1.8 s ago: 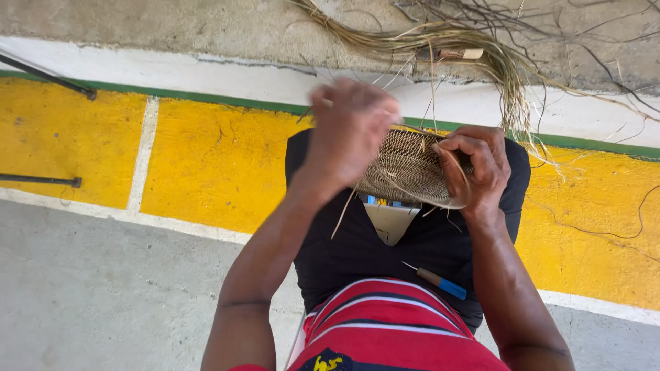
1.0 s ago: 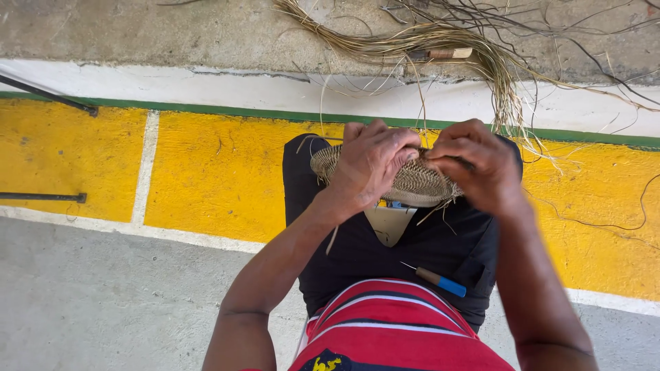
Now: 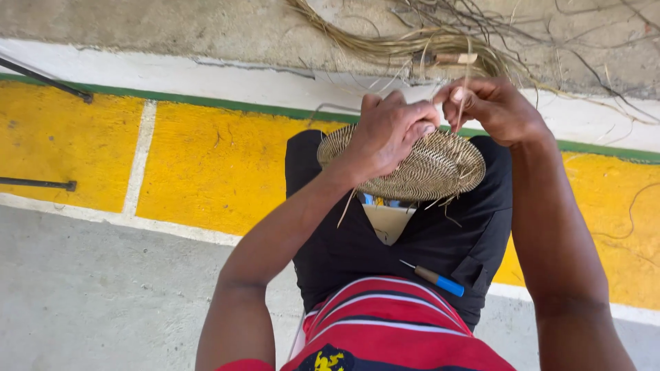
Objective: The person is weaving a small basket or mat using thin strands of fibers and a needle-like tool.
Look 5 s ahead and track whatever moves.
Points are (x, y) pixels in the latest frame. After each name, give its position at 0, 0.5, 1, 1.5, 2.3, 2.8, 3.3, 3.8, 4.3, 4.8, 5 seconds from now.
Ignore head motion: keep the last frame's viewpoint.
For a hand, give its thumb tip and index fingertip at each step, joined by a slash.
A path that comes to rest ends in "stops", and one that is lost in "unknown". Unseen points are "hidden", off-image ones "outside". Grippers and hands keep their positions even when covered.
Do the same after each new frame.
oval woven basket: (401, 163) (402, 160) (403, 161) (404, 163) (400, 166) (404, 165) (408, 157) (407, 152) (414, 145) (412, 160) (416, 161)
blue-handled awl: (437, 279) (437, 279) (437, 279) (437, 279) (437, 279) (437, 279) (437, 279) (437, 279) (437, 285) (461, 206) (456, 196)
thin fiber weaving strand: (465, 88) (449, 97) (445, 108) (501, 100) (468, 139) (443, 97) (428, 56) (419, 58) (431, 64) (431, 85) (432, 87)
left hand: (432, 126)/(436, 121) (433, 131)/(432, 129) (432, 131)/(437, 128) (427, 139)/(441, 128) (426, 139)/(445, 129) (430, 145)/(448, 137) (429, 120)/(434, 111) (427, 108)/(423, 107) (441, 120)/(434, 113) (438, 152)/(431, 138) (441, 157)/(433, 145)
right hand: (454, 94)/(441, 102) (459, 80)/(457, 88) (453, 71)/(470, 97) (470, 113)/(482, 131) (451, 80)/(441, 86) outside/(465, 17) (482, 17)/(482, 30) (470, 101)/(469, 101) (430, 293)/(427, 271) (449, 207)/(454, 174) (448, 198)/(451, 169)

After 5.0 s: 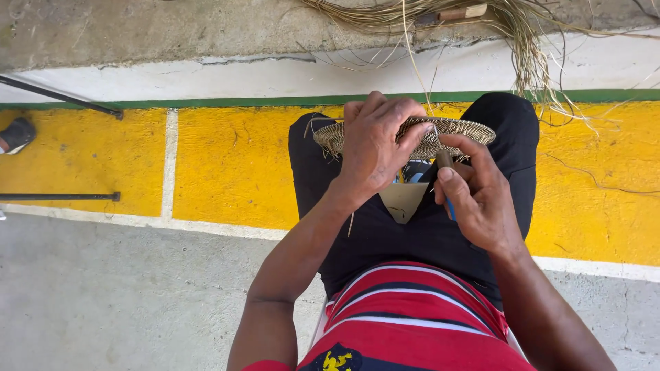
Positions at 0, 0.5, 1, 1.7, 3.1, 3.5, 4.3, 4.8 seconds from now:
blue-handled awl: (445, 168) (458, 186) (458, 186) (454, 178) (442, 168) (439, 162) (429, 165) (420, 167)
thin fiber weaving strand: (411, 57) (407, 66) (416, 69) (403, 68) (408, 59) stops
left hand: (431, 130)/(421, 118) (431, 146)/(423, 134) (431, 144)/(425, 131) (424, 151)/(425, 141) (426, 134)/(409, 117) (424, 131)/(408, 112) (423, 134)/(403, 112) (420, 130)/(403, 109)
right hand: (442, 172)/(445, 141) (443, 187)/(451, 156) (441, 187)/(447, 156) (444, 186)/(442, 157) (434, 172)/(436, 134) (434, 167)/(433, 129) (427, 170)/(424, 130) (422, 169)/(417, 127)

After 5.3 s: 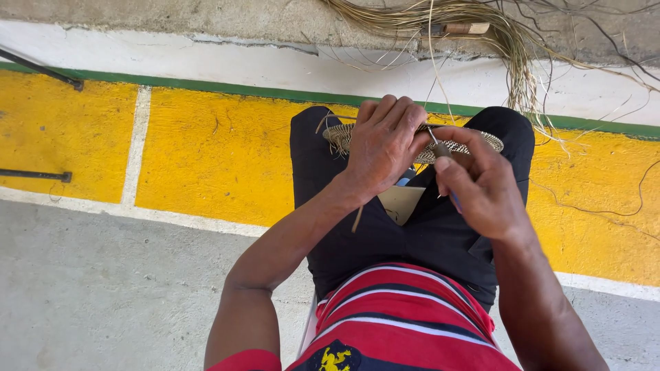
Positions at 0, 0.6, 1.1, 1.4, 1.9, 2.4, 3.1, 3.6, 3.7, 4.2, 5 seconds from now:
blue-handled awl: (444, 162) (441, 157) (463, 155) (469, 151) (477, 158) (473, 158) (470, 166) (463, 165) (464, 167) (462, 166) (456, 170)
thin fiber weaving strand: (433, 62) (434, 62) (467, 60) (480, 60) (478, 81) (482, 80) (483, 90) (484, 91) (483, 92) (485, 96) (488, 98)
left hand: (434, 137)/(423, 112) (429, 132)/(418, 112) (406, 126)/(387, 107) (443, 129)/(432, 109) (446, 132)/(436, 110) (444, 135)/(436, 112) (441, 136)/(432, 115) (435, 138)/(426, 115) (435, 138)/(423, 114) (431, 137)/(421, 120) (427, 141)/(422, 123)
right hand: (440, 163)/(440, 133) (433, 162)/(437, 129) (460, 158)/(458, 128) (461, 161)/(462, 131) (458, 168)/(460, 134) (455, 167)/(456, 135) (452, 174)/(457, 135) (449, 171)/(448, 136) (448, 176)/(451, 136) (448, 170)/(451, 135) (438, 176)/(442, 136)

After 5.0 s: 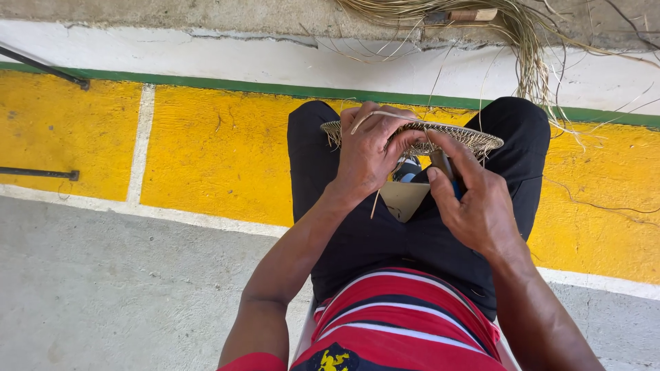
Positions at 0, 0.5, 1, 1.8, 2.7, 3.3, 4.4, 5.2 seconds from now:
oval woven basket: (412, 138) (410, 135) (408, 138) (409, 138) (424, 127) (403, 152) (405, 170) (397, 167)
blue-handled awl: (444, 167) (437, 161) (431, 163) (427, 167) (439, 273) (451, 282) stops
thin fiber weaving strand: (482, 91) (480, 86) (477, 90) (479, 93) (460, 32) (419, 85) (400, 101) (413, 82)
left hand: (420, 137)/(414, 119) (418, 132)/(407, 114) (415, 130)/(406, 110) (407, 135)/(402, 118) (378, 102)/(375, 96) (353, 211)/(345, 206) (394, 191)/(385, 181) (356, 167)/(357, 156)
right hand: (431, 173)/(434, 132) (428, 169)/(430, 128) (425, 168)/(428, 126) (416, 165)/(418, 125) (436, 272)/(428, 255) (441, 169)/(454, 158) (445, 203)/(445, 189) (441, 183)/(427, 171)

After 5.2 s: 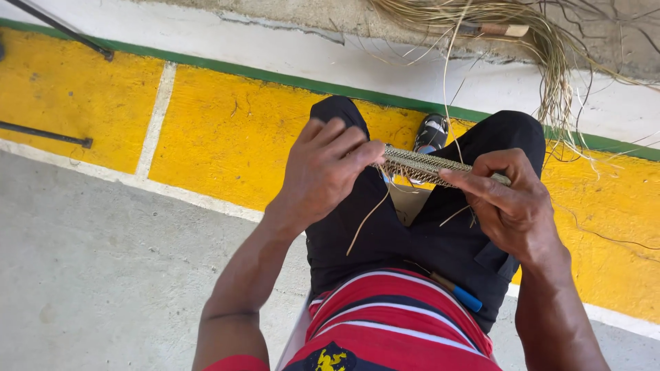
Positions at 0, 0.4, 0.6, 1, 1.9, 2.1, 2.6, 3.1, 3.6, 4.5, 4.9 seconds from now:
oval woven basket: (418, 165) (417, 161) (409, 163) (409, 159) (430, 120) (431, 119) (430, 118) (424, 116) (423, 120) stops
thin fiber weaving strand: (445, 82) (453, 77) (448, 79) (456, 82) (488, 83) (496, 88) (545, 63) (521, 45) (495, 26) (523, 125) (528, 121)
left hand: (378, 160)/(381, 149) (381, 147)/(386, 136) (388, 139)/(388, 130) (396, 130)/(397, 125) (483, 81)/(477, 79) (483, 81)/(479, 81) (482, 92)/(481, 88) (479, 81)/(486, 79) (487, 81)/(477, 80) (464, 94)/(481, 85) (459, 97)/(485, 83)
right hand: (458, 188)/(448, 172) (453, 173)/(439, 152) (450, 177)/(427, 157) (443, 171)/(420, 149) (510, 85)/(504, 77) (501, 59)/(481, 67) (566, 28)/(568, 39) unknown

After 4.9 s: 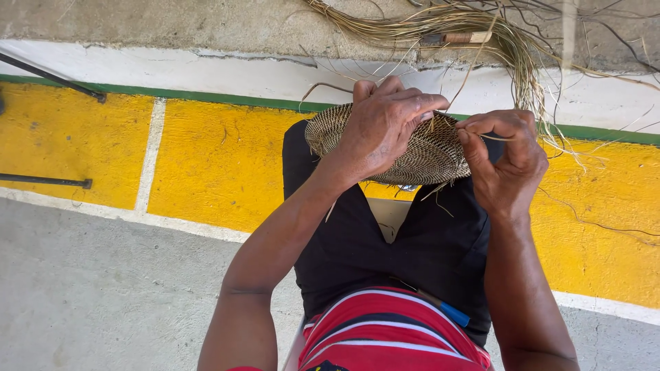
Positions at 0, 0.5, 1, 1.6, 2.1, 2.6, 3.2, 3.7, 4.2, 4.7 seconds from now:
thin fiber weaving strand: (490, 137) (482, 140) (444, 203) (492, 205) (486, 134) (453, 76) (455, 76) (457, 76) (498, 135) (457, 66)
left hand: (423, 118)/(446, 102) (424, 119)/(451, 102) (422, 134)/(455, 113) (430, 129)/(459, 110) (427, 123)/(451, 115) (437, 124)/(460, 116) (433, 111)/(451, 102) (440, 102)/(444, 98) (446, 93)/(428, 114) (432, 103)/(443, 96)
right hand: (460, 129)/(474, 135) (447, 129)/(459, 127) (447, 125)/(437, 118) (464, 99)/(456, 92) outside (466, 3)/(462, 29) unknown

